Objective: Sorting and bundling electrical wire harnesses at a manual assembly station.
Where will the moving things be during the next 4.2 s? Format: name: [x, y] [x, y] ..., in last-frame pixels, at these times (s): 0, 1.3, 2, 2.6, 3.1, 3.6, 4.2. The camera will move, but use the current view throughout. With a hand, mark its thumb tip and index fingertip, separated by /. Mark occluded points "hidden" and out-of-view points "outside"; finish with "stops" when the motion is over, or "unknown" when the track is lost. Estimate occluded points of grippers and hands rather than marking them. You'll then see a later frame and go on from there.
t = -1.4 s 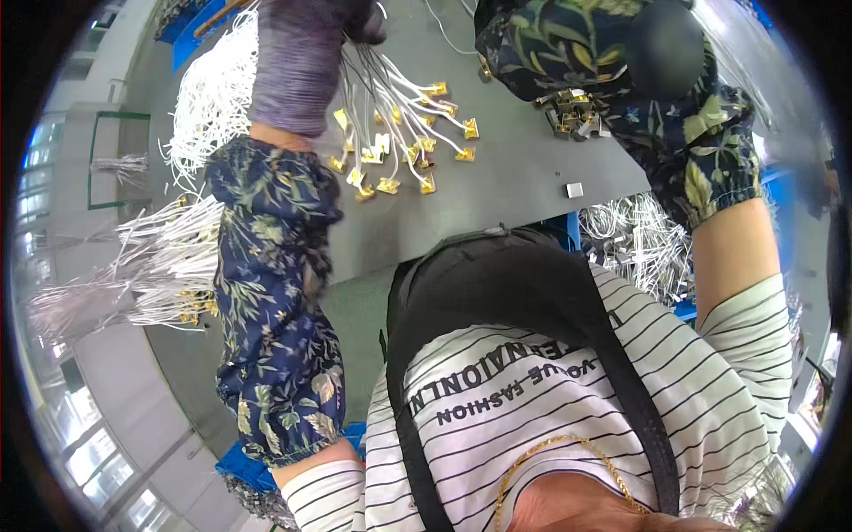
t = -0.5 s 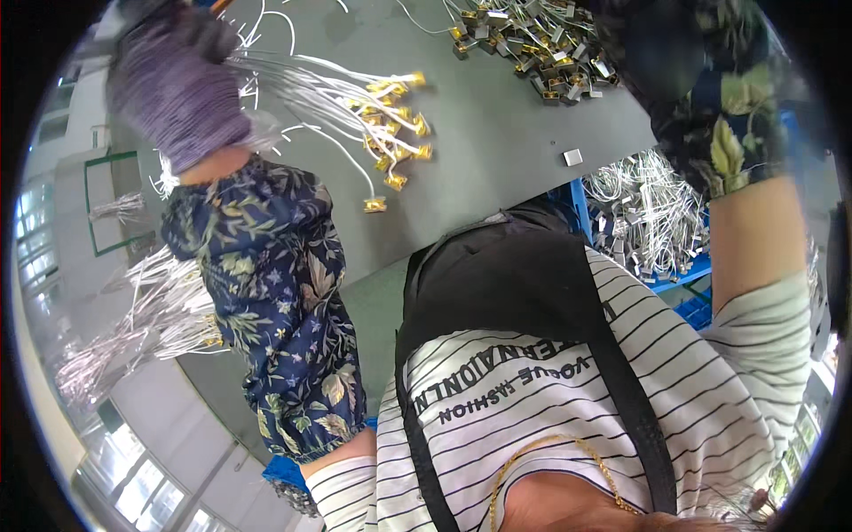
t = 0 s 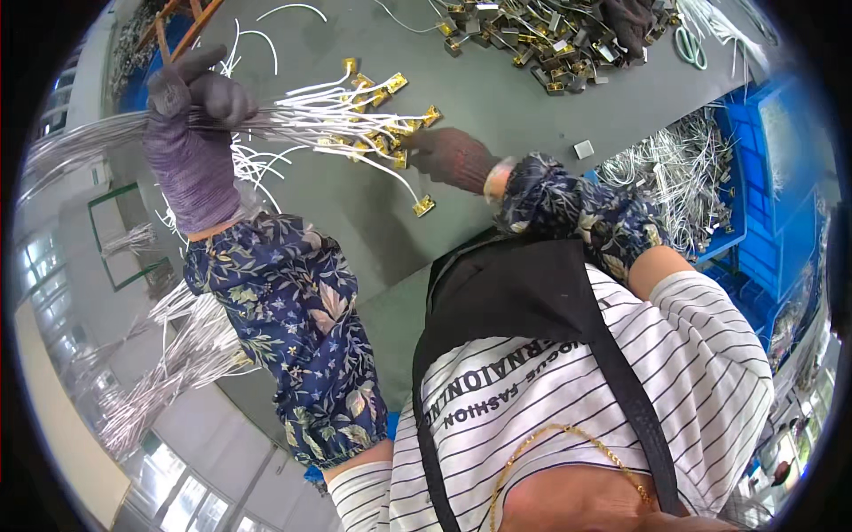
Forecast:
bundle of white-sleeved wires with yellow connectors: [226, 120] [213, 151] [233, 254] [281, 268] [269, 273] [266, 289] [314, 332]
left hand: [152, 91]/[219, 61] [144, 123]/[184, 102] [182, 256]/[215, 229] [292, 329]/[303, 270] [300, 356]/[318, 306] [275, 320]/[280, 276] [348, 367]/[362, 345]
right hand: [416, 158]/[411, 150] [432, 158]/[427, 154] [470, 149]/[469, 150] [391, 112]/[388, 95] [425, 128]/[426, 115] [385, 131]/[386, 123] [389, 122]/[383, 107]

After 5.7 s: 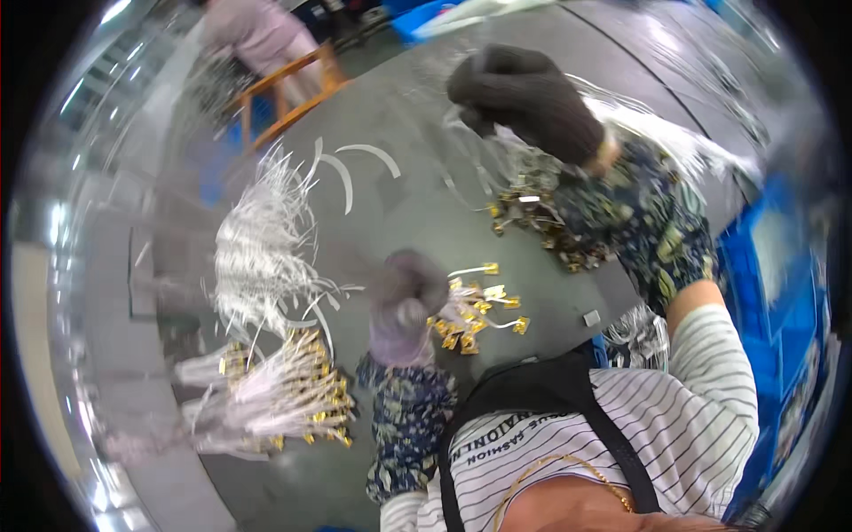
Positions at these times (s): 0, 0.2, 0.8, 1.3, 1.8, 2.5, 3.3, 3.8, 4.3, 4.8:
bundle of white-sleeved wires with yellow connectors: [399, 293] [416, 247] [434, 229] [445, 234] [457, 222] [448, 227] [436, 237] [439, 241] [453, 232] [433, 221]
white tie strip: [459, 133] [482, 183] [400, 361] [394, 307] [428, 269] [437, 304] [419, 291] [382, 272] [443, 281] [440, 243]
left hand: [415, 303]/[428, 263] [401, 289]/[430, 244] [400, 265]/[419, 237] [410, 285]/[443, 269] [409, 266]/[412, 253] [459, 320]/[436, 287] [336, 249]/[373, 252] [477, 313]/[444, 300] [464, 306]/[443, 289] [417, 247]/[407, 227]
right hand: [487, 88]/[481, 100] [495, 208]/[483, 213] [424, 339]/[401, 319] [437, 227]/[427, 225] [453, 295]/[427, 273] [439, 297]/[416, 289] [480, 307]/[464, 299] [443, 273]/[414, 259] [447, 258]/[430, 248] [446, 234]/[413, 231]

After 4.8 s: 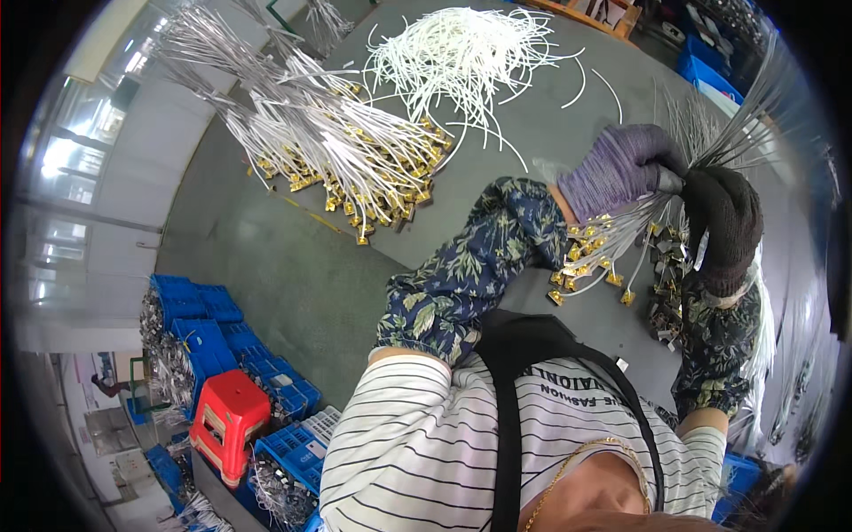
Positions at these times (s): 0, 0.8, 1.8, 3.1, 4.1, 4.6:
bundle of white-sleeved wires with yellow connectors: [682, 184] [451, 138] [353, 124] stops
white tie strip: [690, 199] [498, 198] hidden hidden hidden hidden
handful of white sleeves: hidden hidden [463, 114] [556, 195] [574, 190] [540, 158]
left hand: [674, 183]/[677, 166] [492, 140]/[496, 136] [474, 113]/[451, 114] [570, 215]/[570, 210] [580, 235]/[580, 237] [552, 200]/[549, 198]
right hand: [697, 200]/[698, 175] [566, 256]/[575, 234] [582, 286]/[580, 282] [565, 252]/[584, 236] [582, 235]/[575, 237] [653, 215]/[663, 209]

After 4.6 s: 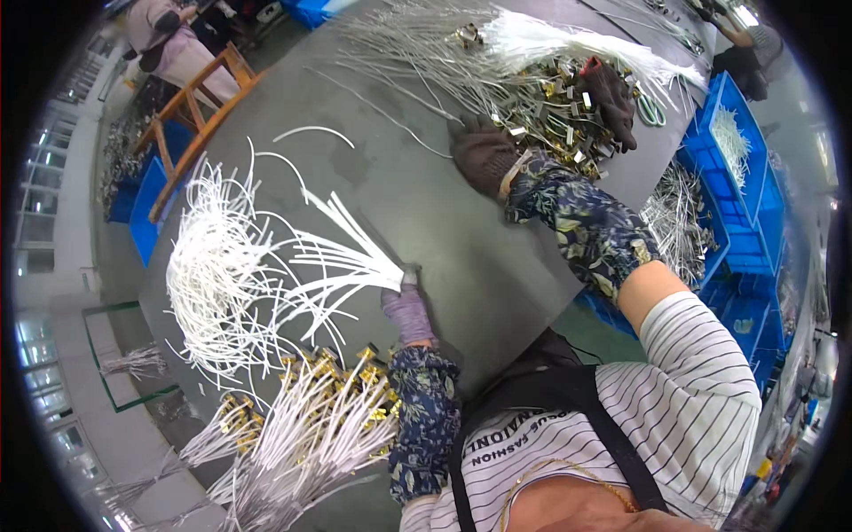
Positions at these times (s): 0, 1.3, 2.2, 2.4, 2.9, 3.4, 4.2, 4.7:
handful of white sleeves: [357, 262] [470, 283] [412, 202] [369, 200] [420, 241] [402, 229] [363, 211] [464, 252]
thin wire with square connector: [433, 113] [535, 204] [602, 306] [600, 306] [576, 312] [467, 238] stops
thin wire with square connector: hidden [483, 148] [480, 142] [480, 142] [480, 142] [480, 142] [556, 309] [533, 299]
left hand: [408, 267]/[404, 266] [500, 284]/[500, 286] [449, 195]/[451, 190] [401, 188]/[408, 182] [480, 263]/[472, 254] [445, 254]/[445, 261] [395, 200]/[403, 193] [487, 261]/[497, 259]
right hand: [460, 147]/[456, 131] [536, 234]/[537, 219] [635, 365]/[636, 369] [637, 359]/[638, 364] [615, 341]/[613, 340] [537, 250]/[547, 223] [634, 364]/[632, 365] [622, 349]/[619, 350]

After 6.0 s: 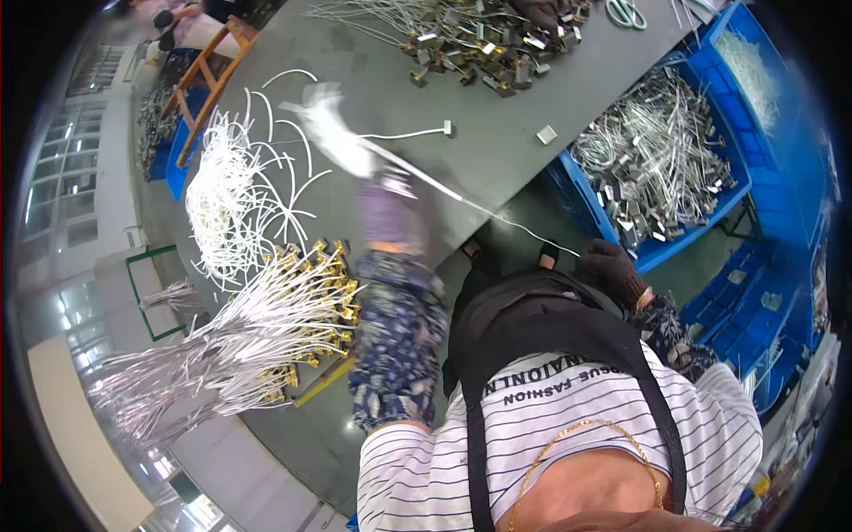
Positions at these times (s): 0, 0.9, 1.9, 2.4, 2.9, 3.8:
handful of white sleeves: [343, 144] [341, 152] [311, 113] [418, 144] [342, 121] [403, 155]
thin wire with square connector: [446, 190] [331, 148] stops
thin wire with square connector: hidden [404, 38] [498, 203] [487, 192] [381, 121] [375, 134]
left hand: [369, 154]/[383, 151] [364, 160]/[377, 165] [336, 97]/[346, 96] [461, 164]/[461, 159] [380, 150]/[384, 153] [438, 171]/[444, 173]
right hand: [581, 264]/[582, 262] [421, 99]/[427, 95] [612, 302]/[614, 300] [588, 284]/[590, 284] [447, 177]/[454, 150] [420, 164]/[424, 156]

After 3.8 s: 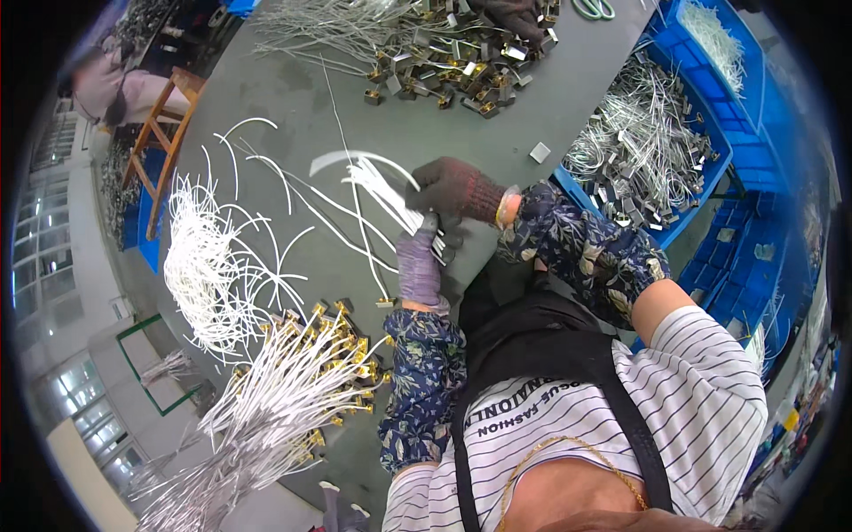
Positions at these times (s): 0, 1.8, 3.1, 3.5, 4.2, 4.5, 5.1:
handful of white sleeves: [393, 202] [432, 168] [424, 167] [356, 147] [360, 171] [367, 171] [435, 179]
thin wire with square connector: hidden [539, 231] [313, 230] stops
thin wire with square connector: hidden hidden [479, 190] [527, 241] [457, 205] [398, 189] [357, 170]
thin wire with square connector: hidden hidden hidden [400, 94] [400, 94] [400, 94] [462, 156]
left hand: [435, 214]/[440, 213] [470, 205]/[459, 202] [452, 167]/[467, 167] [398, 138]/[404, 136] [438, 189]/[443, 193] [423, 204]/[422, 210] [460, 184]/[474, 183]
right hand: [414, 210]/[414, 198] [603, 308]/[602, 306] [581, 280]/[576, 263] [629, 323]/[626, 317] [588, 273]/[584, 258] [484, 242]/[476, 202] [562, 271]/[557, 262]

